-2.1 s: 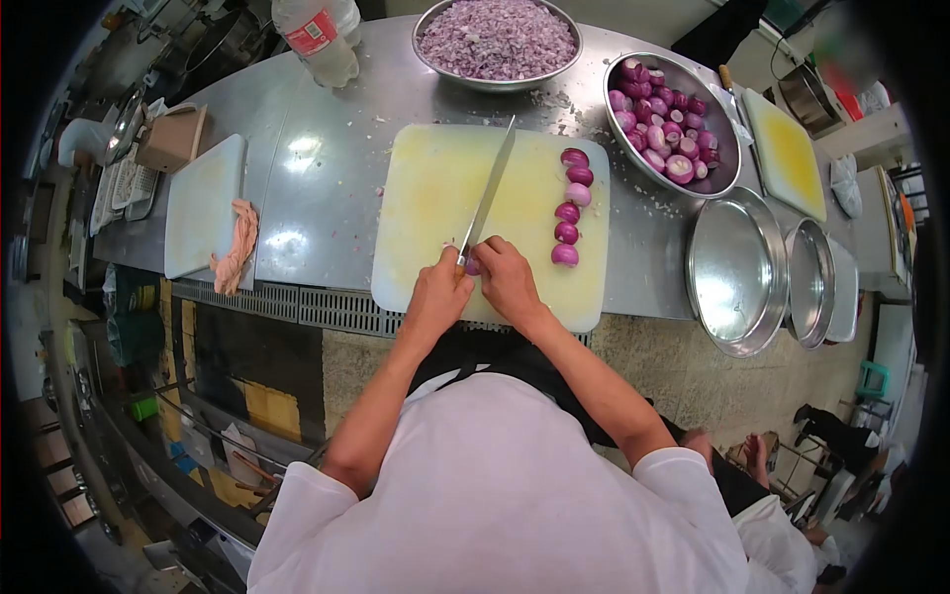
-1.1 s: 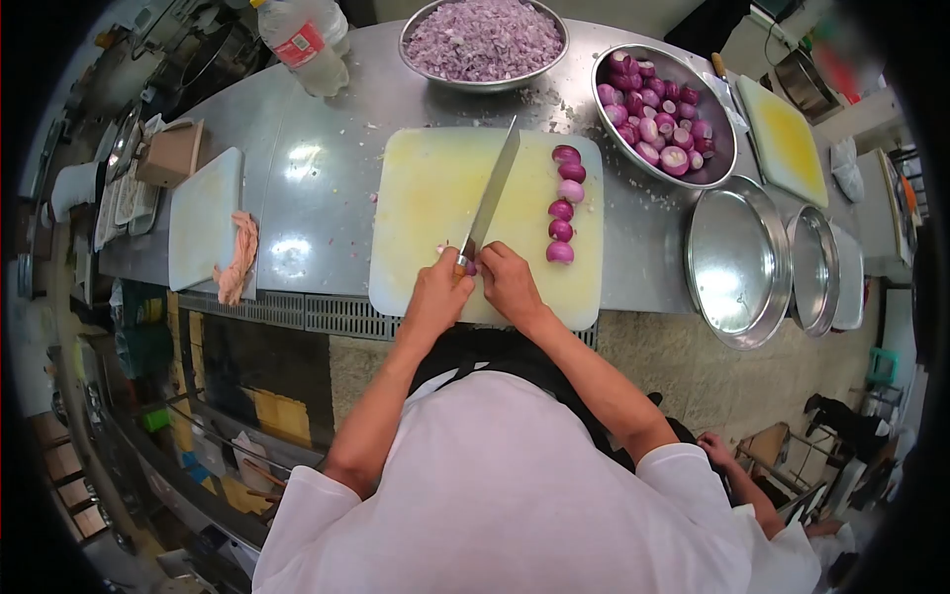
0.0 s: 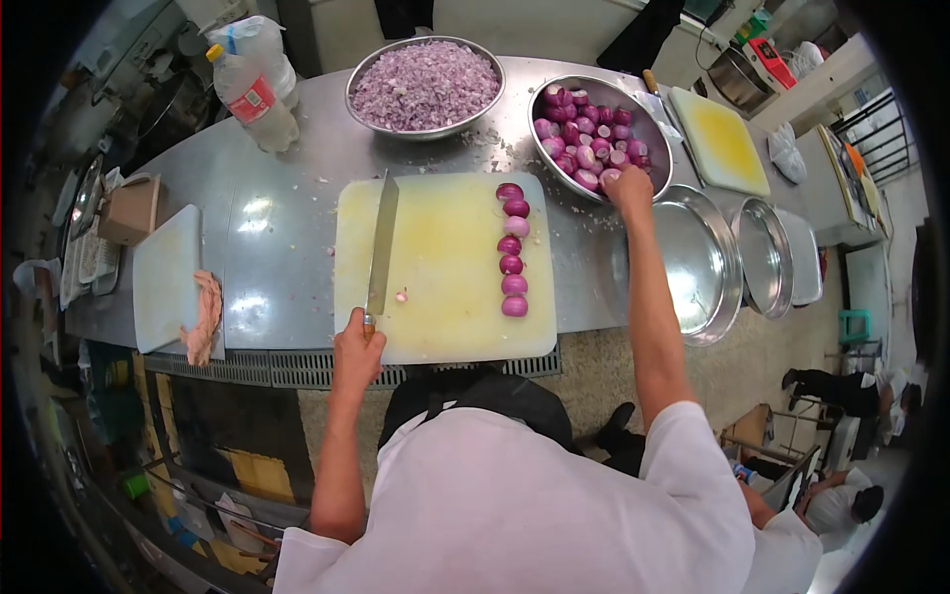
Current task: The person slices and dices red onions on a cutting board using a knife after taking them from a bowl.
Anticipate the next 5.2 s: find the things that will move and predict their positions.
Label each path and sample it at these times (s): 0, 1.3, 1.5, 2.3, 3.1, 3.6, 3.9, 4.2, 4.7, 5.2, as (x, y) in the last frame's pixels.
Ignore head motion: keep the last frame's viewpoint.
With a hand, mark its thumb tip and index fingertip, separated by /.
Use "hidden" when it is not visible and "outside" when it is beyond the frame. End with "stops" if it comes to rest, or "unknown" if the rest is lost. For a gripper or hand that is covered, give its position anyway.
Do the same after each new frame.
chef's knife with wooden handle: (382, 252) (423, 284) (429, 299) (415, 265) (419, 270) (434, 260) (435, 253) (438, 257) (449, 241) (451, 248)
large dark red onion, later a half: (612, 180) (441, 291) (440, 292) (427, 312) (423, 312) (423, 320) (426, 313) stops
left hand: (376, 334)/(371, 329) (405, 369)/(391, 364) (410, 387)/(397, 382) (400, 346)/(392, 344) (401, 356)/(390, 339) (415, 342)/(407, 328) (417, 336)/(408, 316) (419, 343)/(410, 328) (425, 327)/(418, 307) (425, 336)/(418, 312)
right hand: (614, 177)/(622, 172) (453, 286)/(451, 278) (455, 284)/(450, 278) (437, 323)/(427, 298) (434, 306)/(428, 299) (435, 314)/(427, 306) (436, 309)/(429, 301) (437, 311)/(433, 305) stops

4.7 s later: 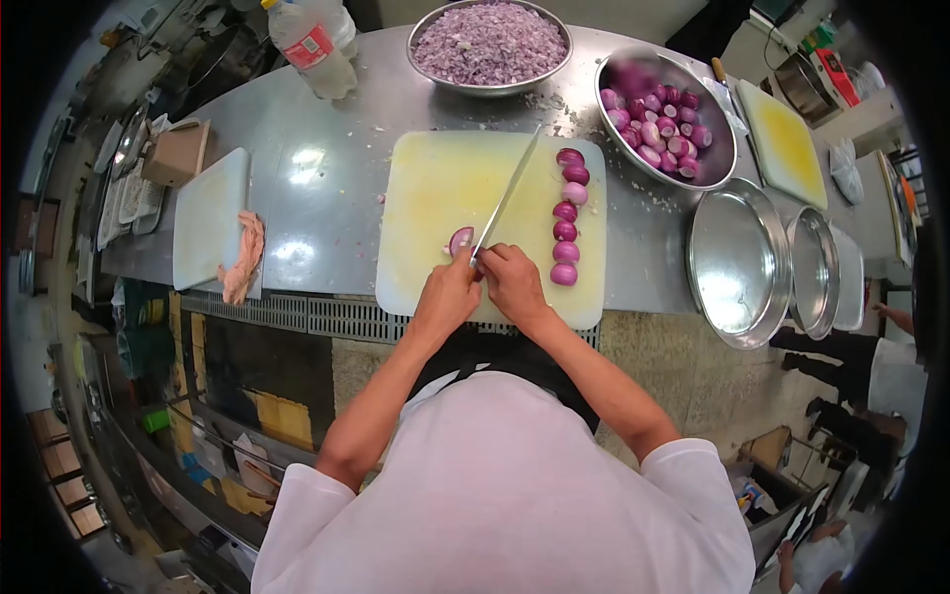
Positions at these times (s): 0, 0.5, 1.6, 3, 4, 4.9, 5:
chef's knife with wooden handle: (505, 198) (506, 205) (440, 194) (475, 209) (487, 215) (439, 201) (428, 209)
large dark red onion, later a half: (478, 269) (478, 268) (565, 291) stops
large dark red onion half: (460, 242) (460, 242) (460, 242) (468, 274) (475, 274) (471, 273) (472, 259)
left hand: (470, 283)/(465, 261) (469, 291)/(464, 266) (423, 281)/(413, 270) (452, 307)/(440, 289) (459, 311)/(450, 292) (422, 295)/(414, 282) (420, 296)/(412, 286)
right hand: (487, 268)/(482, 262) (489, 268)/(486, 264) (569, 313)/(558, 293) (479, 269)/(476, 265) (484, 270)/(482, 269) (469, 275)/(477, 261) (469, 264)/(475, 246)

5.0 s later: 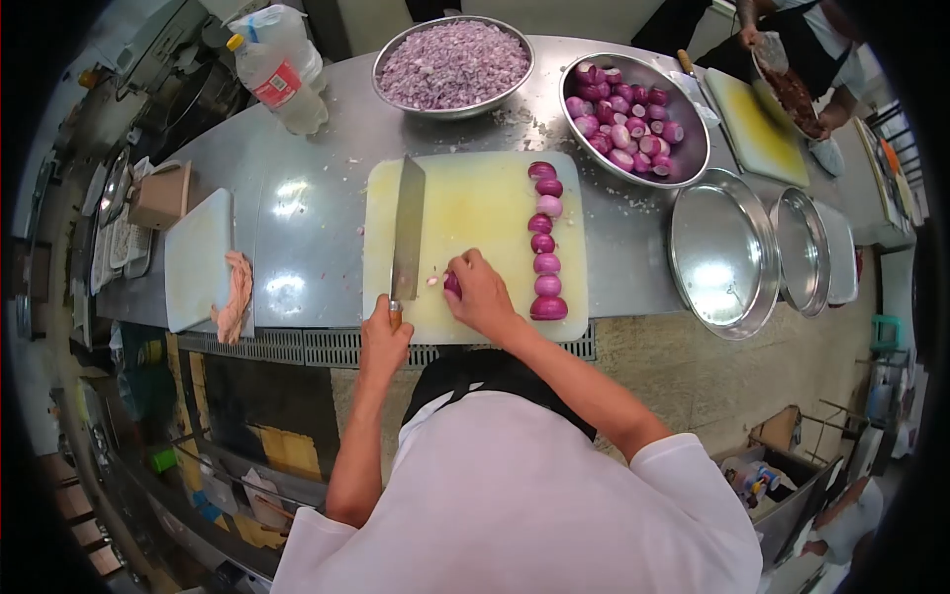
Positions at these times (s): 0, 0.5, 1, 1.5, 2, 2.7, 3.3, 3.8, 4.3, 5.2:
chef's knife with wooden handle: (405, 238) (411, 239) (417, 239) (421, 238) (415, 240) (449, 272) (427, 246) (444, 239) (460, 233) (392, 243)
large dark red onion half: (453, 282) (515, 163) stops
small pale pink onion, later a half: hidden hidden hidden (620, 133) (478, 244) (459, 264) (444, 294) (443, 296) (450, 294) (504, 191)
left hand: (405, 323)/(397, 314) (408, 327)/(398, 313) (412, 327)/(403, 311) (413, 325)/(404, 308) (411, 324)/(403, 310) (425, 369)/(416, 350) (418, 334)/(407, 319) (430, 331)/(420, 313) (445, 322)/(435, 308) (397, 328)/(384, 313)
right hand: (450, 288)/(454, 270) (516, 188)/(511, 167) (531, 294)/(532, 254) (617, 144)/(610, 123) (476, 263)/(471, 227) (474, 262)/(468, 256) (451, 293)/(448, 289) (454, 290)/(450, 288) (459, 294)/(457, 293) (504, 196)/(497, 184)

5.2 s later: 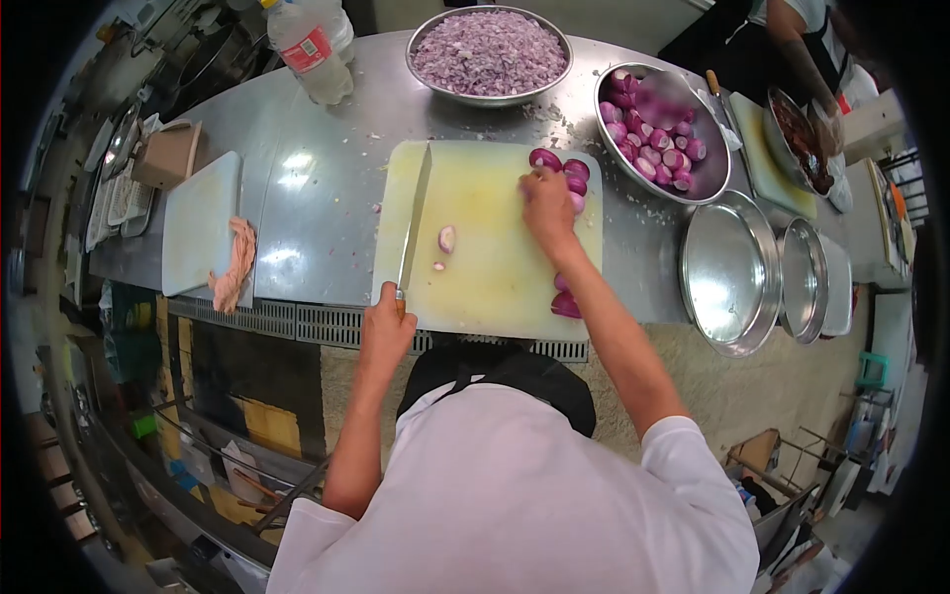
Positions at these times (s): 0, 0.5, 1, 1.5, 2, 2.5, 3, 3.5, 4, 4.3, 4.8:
chef's knife with wooden handle: (413, 224) (410, 229) (457, 229) (472, 220) (472, 227) (481, 215) (407, 225) (414, 227) (416, 223) (418, 220) (462, 262)
small pale pink onion half: (447, 239) (473, 252) (453, 282) (458, 284) (459, 284) (463, 282) (498, 227) (537, 200) stops
medium purple onion, later a half: hidden hidden hidden hidden hidden hidden hidden (656, 167) (617, 148) (476, 255) (475, 255)
left hand: (409, 312)/(397, 295) (405, 320)/(395, 304) (432, 324)/(421, 308) (450, 310)/(440, 292) (447, 318)/(437, 300) (460, 305)/(451, 288) (405, 317)/(396, 306) (407, 314)/(397, 294) (407, 313)/(396, 294) (404, 311)/(393, 293) (426, 362)/(417, 343)
right hand: (529, 191)/(523, 178) (474, 262)/(477, 240) (465, 281)/(460, 275) (468, 280)/(463, 277) (472, 282)/(466, 277) (475, 284)/(470, 280) (501, 232)/(496, 223) (648, 163)/(649, 152) (601, 161)/(616, 129) (470, 277)/(474, 238) (490, 252)/(487, 246)

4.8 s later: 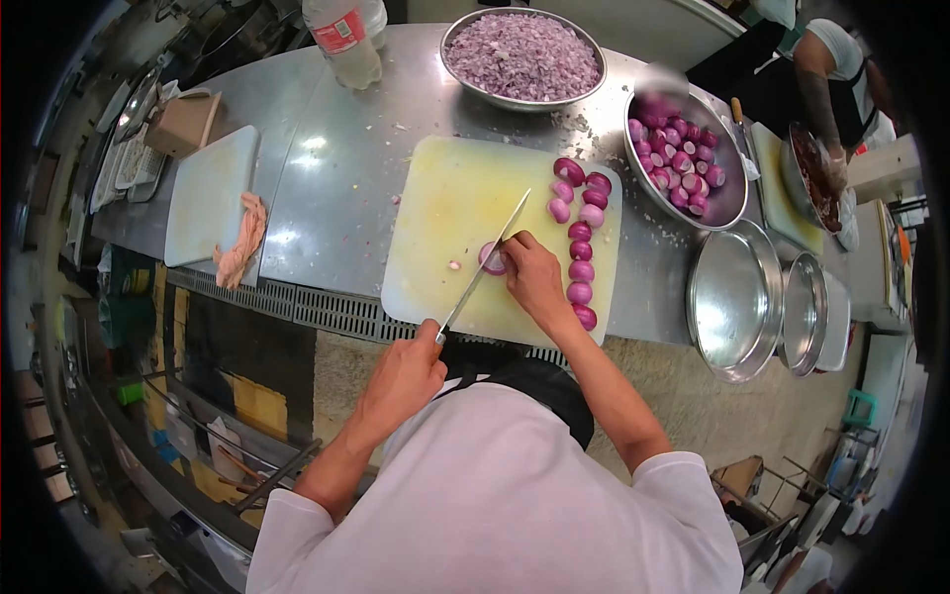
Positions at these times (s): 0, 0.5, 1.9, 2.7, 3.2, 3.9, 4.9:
chef's knife with wooden handle: (482, 264) (475, 232) (496, 225) (489, 214) (422, 225) (464, 226) (488, 225)
medium purple onion, later a half: (494, 258) (477, 275) (473, 289) (473, 285) (545, 218) stops
medium purple onion half: hidden (462, 252) (462, 252) (462, 252) (462, 252) (463, 280) (467, 282)
left hand: (436, 361)/(428, 341) (440, 319)/(433, 303) (464, 312)/(454, 296) (452, 312)/(445, 293) (414, 316)/(408, 303) (435, 320)/(426, 305) (458, 317)/(450, 300)
right hand: (509, 257)/(506, 250) (489, 286)/(482, 262) (482, 287)/(482, 285) (483, 287)/(486, 284) (549, 228)/(541, 214) (476, 285)/(469, 272) (480, 279)/(477, 276)

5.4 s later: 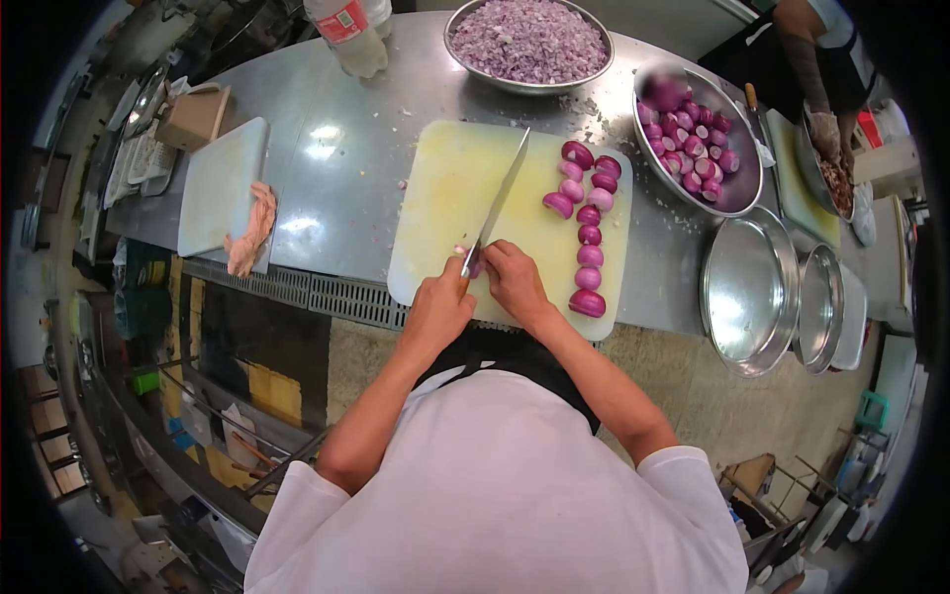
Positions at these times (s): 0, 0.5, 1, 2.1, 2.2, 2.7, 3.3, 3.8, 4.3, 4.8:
chef's knife with wooden handle: (497, 203) (482, 192) (444, 201) (446, 195) (448, 196) (471, 243) (470, 207) (484, 205) (491, 214) (501, 204)
medium purple onion half: (475, 264) (472, 261) (547, 219) (555, 221) stops
small dark red onion, later a half: hidden hidden hidden (506, 232) (484, 247) (480, 249) (471, 267) (470, 270) (474, 269) (477, 265)
left hand: (465, 294)/(455, 276) (448, 294)/(439, 273) (426, 293)/(418, 275) (426, 288)/(419, 269) (426, 286)/(419, 268) (435, 338)/(424, 322) (442, 300)/(432, 284) (455, 298)/(445, 278) (459, 312)/(450, 291) (471, 293)/(465, 273)
right hand: (487, 264)/(486, 261) (493, 262)/(490, 257) (540, 232)/(535, 220) (511, 241)/(513, 218) (489, 255)/(490, 238) (494, 244)/(491, 240) (476, 274)/(473, 259) (482, 265)/(480, 261) (485, 267)/(483, 265) (490, 269)/(488, 267)

